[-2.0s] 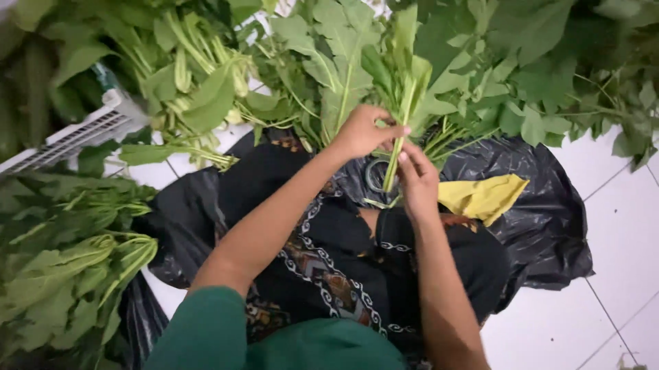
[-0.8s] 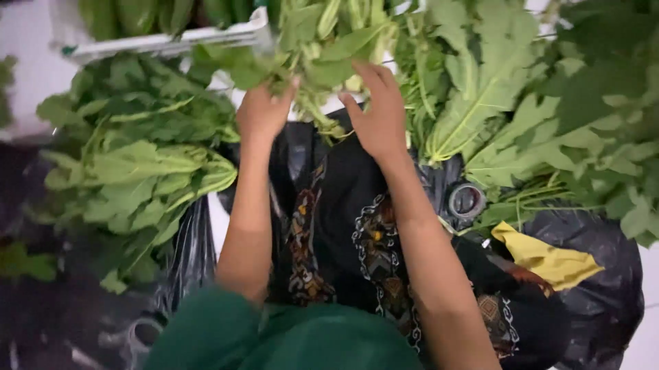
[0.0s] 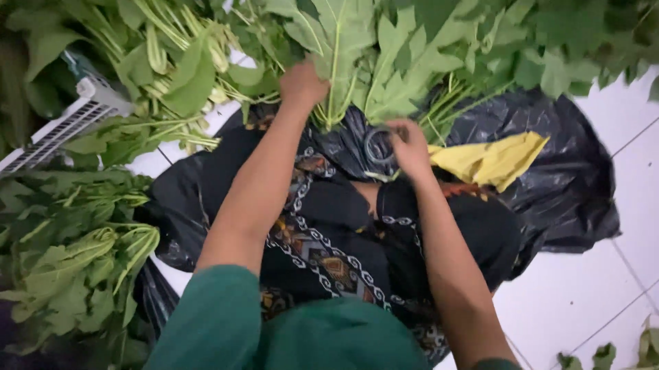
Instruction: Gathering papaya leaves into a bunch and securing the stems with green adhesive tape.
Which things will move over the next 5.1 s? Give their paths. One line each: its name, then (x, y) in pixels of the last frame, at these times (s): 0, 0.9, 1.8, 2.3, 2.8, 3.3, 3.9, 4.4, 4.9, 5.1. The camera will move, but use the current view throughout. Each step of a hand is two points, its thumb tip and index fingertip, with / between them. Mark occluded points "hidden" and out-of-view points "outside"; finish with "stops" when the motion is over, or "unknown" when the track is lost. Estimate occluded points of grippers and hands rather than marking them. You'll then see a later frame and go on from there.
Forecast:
bunch of papaya leaves: (336, 51) (350, 51) (380, 53) (451, 28) (360, 62) (365, 67) (368, 65) (344, 56) (398, 68) (404, 77)
left hand: (326, 79)/(306, 72) (349, 79)/(333, 67) (383, 78)/(358, 73) (371, 75)/(387, 59) (340, 53)/(396, 53) (326, 77)/(395, 59) (323, 76)/(389, 59) (364, 76)/(395, 67) (381, 82)/(358, 73) (386, 85)/(355, 78)
right hand: (391, 138)/(390, 126) (378, 123)/(365, 124) (390, 115)/(397, 97) (412, 129)/(432, 109) (372, 166)/(388, 129) (443, 131)/(422, 117) (438, 119)/(417, 118) (392, 163)/(395, 114) (392, 142)/(403, 121) (400, 135)/(408, 113)

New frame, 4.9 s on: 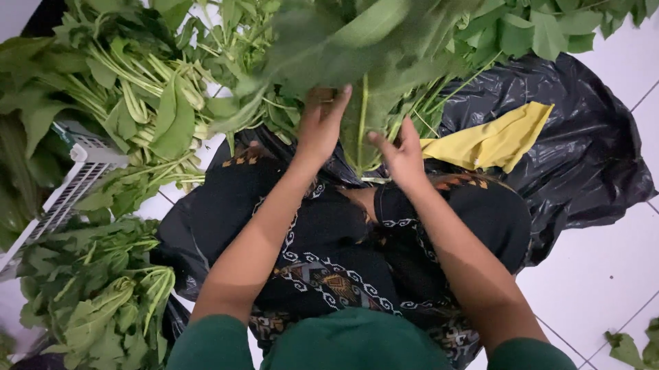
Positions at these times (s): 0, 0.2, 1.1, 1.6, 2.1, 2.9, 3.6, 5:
bunch of papaya leaves: (366, 67) (373, 76) (374, 80) (371, 79) (361, 82) (349, 67) (352, 41) (332, 57)
roll of green adhesive tape: hidden hidden hidden hidden hidden hidden (419, 117) (377, 115)
left hand: (348, 85)/(328, 77) (354, 87)/(327, 82) (378, 113)/(363, 108) (381, 122)/(361, 110) (367, 96)/(348, 96) (369, 105)/(339, 77) (368, 93)/(340, 66) (386, 115)/(361, 86)
right hand: (378, 140)/(385, 117) (382, 134)/(388, 109) (373, 136)/(385, 105) (368, 149)/(383, 105) (382, 124)/(386, 102) (383, 146)/(385, 125) (415, 129)/(426, 120) (398, 129)/(401, 108)

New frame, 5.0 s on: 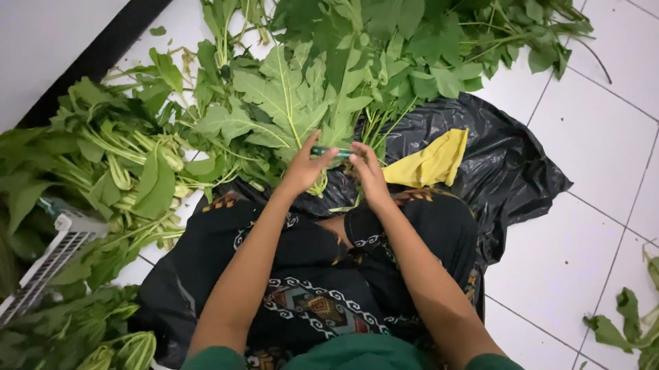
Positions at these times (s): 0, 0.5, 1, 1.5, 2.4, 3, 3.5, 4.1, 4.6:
roll of green adhesive tape: (333, 153) (345, 149) (345, 147) (340, 150) (337, 145) (333, 143) (355, 149) (362, 164) (370, 163)
left hand: (338, 149)/(317, 133) (329, 144)/(323, 124) (333, 141)/(333, 134) (331, 145)/(330, 136) (351, 153)/(326, 141) (342, 147)/(314, 146) (353, 162)/(332, 163) (357, 188)/(347, 157) (356, 169)/(355, 158)
right hand: (351, 161)/(350, 145) (368, 152)/(352, 141) (371, 148)/(354, 138) (362, 150)/(356, 142) (352, 159)/(358, 134) (337, 173)/(349, 144) (363, 157)/(373, 144) (363, 149)/(369, 154) (368, 151)/(373, 151)

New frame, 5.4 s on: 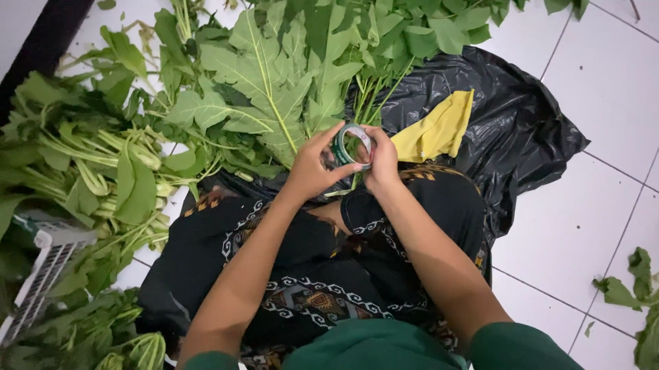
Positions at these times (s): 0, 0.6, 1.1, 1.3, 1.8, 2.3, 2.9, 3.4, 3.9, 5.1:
roll of green adhesive tape: (353, 146) (328, 129) (323, 132) (323, 130) (327, 132) (320, 134) (320, 134) (324, 145) (333, 149) (335, 156)
left hand: (359, 168)/(344, 124) (299, 118)/(308, 127) (332, 140)/(318, 127) (324, 137)/(316, 126) (332, 148)/(318, 128) (334, 152)/(308, 115) (326, 153)/(306, 118) (338, 160)/(322, 129) (314, 130)/(320, 148) (332, 135)/(333, 142)
right hand: (370, 127)/(361, 127) (349, 132)/(337, 117) (349, 134)/(340, 114) (353, 132)/(342, 112) (335, 142)/(339, 112) (325, 147)/(325, 119) (323, 148)/(327, 140) (340, 148)/(334, 131) (329, 153)/(328, 139) (331, 151)/(349, 168)

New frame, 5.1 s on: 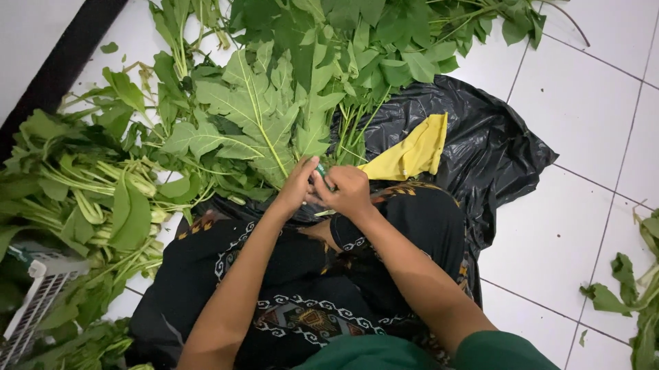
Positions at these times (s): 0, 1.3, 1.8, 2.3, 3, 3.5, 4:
roll of green adhesive tape: (321, 177) (303, 173) (302, 178) (308, 179) (308, 176) (315, 177) (315, 182)
left hand: (318, 158)/(320, 164) (305, 150)/(303, 161) (307, 159)/(301, 166) (309, 158)/(305, 165) (309, 152)/(311, 173) (313, 174)/(317, 163) (313, 167)/(313, 167)
right hand: (316, 172)/(334, 186) (316, 169)/(308, 166) (313, 175)/(310, 174) (316, 167)/(315, 174) (319, 169)/(319, 173) (324, 163)/(323, 164) (327, 159)/(319, 163)

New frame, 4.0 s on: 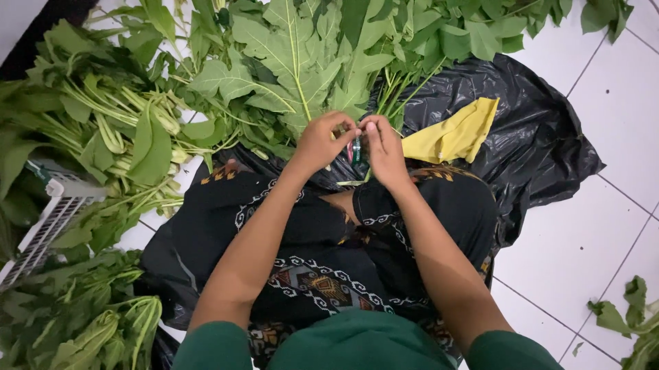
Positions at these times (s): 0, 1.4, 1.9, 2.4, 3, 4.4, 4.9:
bunch of papaya leaves: (295, 70) (295, 70) (298, 81) (302, 82) (304, 75) (322, 79) (329, 83)
roll of green adhesive tape: (354, 148) (356, 141) (364, 149) (367, 147) (367, 144) (363, 132) (367, 134)
left hand: (355, 131)/(355, 132) (325, 109)/(317, 101) (310, 139)/(295, 144) (313, 130)/(291, 136) (324, 114)/(308, 114) (351, 133)/(342, 132) (345, 126)/(331, 114)
right hand: (373, 124)/(361, 128) (354, 129)/(354, 129) (363, 128)/(361, 132) (368, 127)/(366, 131) (363, 126)/(365, 133) (343, 108)/(352, 122) (351, 108)/(358, 124)

